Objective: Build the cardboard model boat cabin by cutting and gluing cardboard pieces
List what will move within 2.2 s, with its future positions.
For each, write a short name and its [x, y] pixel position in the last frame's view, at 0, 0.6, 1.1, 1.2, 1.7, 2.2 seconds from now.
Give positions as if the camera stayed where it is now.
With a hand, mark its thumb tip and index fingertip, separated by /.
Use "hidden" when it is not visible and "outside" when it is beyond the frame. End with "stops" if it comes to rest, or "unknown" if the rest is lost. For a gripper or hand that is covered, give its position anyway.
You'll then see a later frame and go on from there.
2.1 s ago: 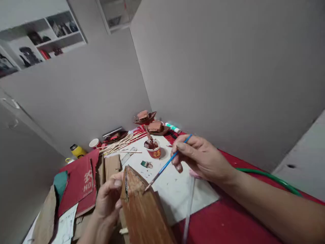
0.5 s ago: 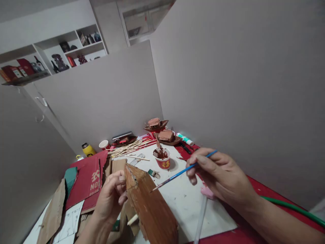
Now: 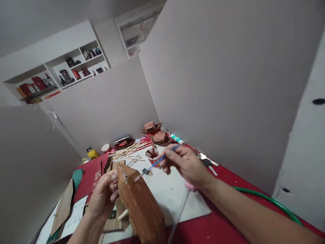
brown cardboard model boat: [140, 203] [122, 180] [134, 181] [133, 180] [139, 186] [138, 187]
blue paintbrush: [157, 162] [177, 136] [171, 141] [170, 142] [166, 145] [154, 158]
left hand: [119, 173]/[113, 181] [125, 197]/[129, 201] [138, 202]/[141, 210] [138, 203]/[140, 208] [138, 208]/[146, 203] [140, 225]/[141, 233]
right hand: [166, 147]/[164, 153] [183, 130]/[180, 136] [173, 136]/[173, 141] [172, 137]/[172, 141] [168, 140]/[169, 144] [158, 155]/[154, 157]

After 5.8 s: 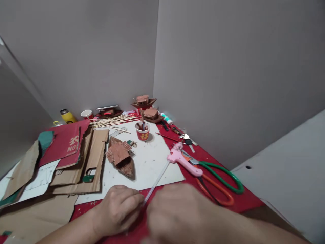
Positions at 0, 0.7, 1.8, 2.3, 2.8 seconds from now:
left hand: [138, 205]/[144, 198] [144, 198]/[149, 198] [162, 236]/[183, 208] unknown
right hand: [152, 221]/[151, 213] [150, 201]/[148, 201] [182, 212]/[182, 221] unknown

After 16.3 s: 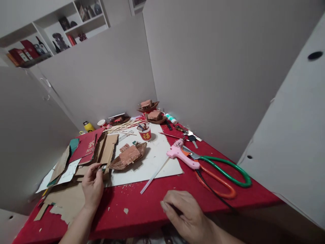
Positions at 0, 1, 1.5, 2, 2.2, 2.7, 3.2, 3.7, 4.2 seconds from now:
left hand: [101, 168]/[101, 166] [102, 169]/[101, 167] [106, 167]/[106, 162] [122, 174]/[113, 148] [124, 176]/[115, 149] [121, 176]/[113, 151] [110, 167]/[110, 155] [110, 172]/[112, 162] [106, 171]/[110, 167]
right hand: [164, 202]/[168, 214] [166, 205]/[169, 217] [161, 198]/[166, 209] [129, 160]/[130, 170] [134, 158]/[134, 166] [138, 153]/[138, 161] [138, 155]/[139, 166] [138, 156]/[137, 166] [139, 158]/[137, 164]

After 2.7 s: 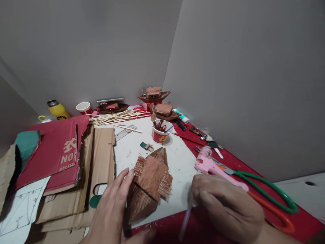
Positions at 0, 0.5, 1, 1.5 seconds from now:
left hand: [145, 223]/[130, 176] [119, 203]/[125, 187] [125, 222]/[143, 215] [122, 231]/[138, 226]
right hand: [203, 191]/[199, 206] [243, 219]/[236, 241] [224, 211]/[220, 230] [221, 213]/[231, 236]

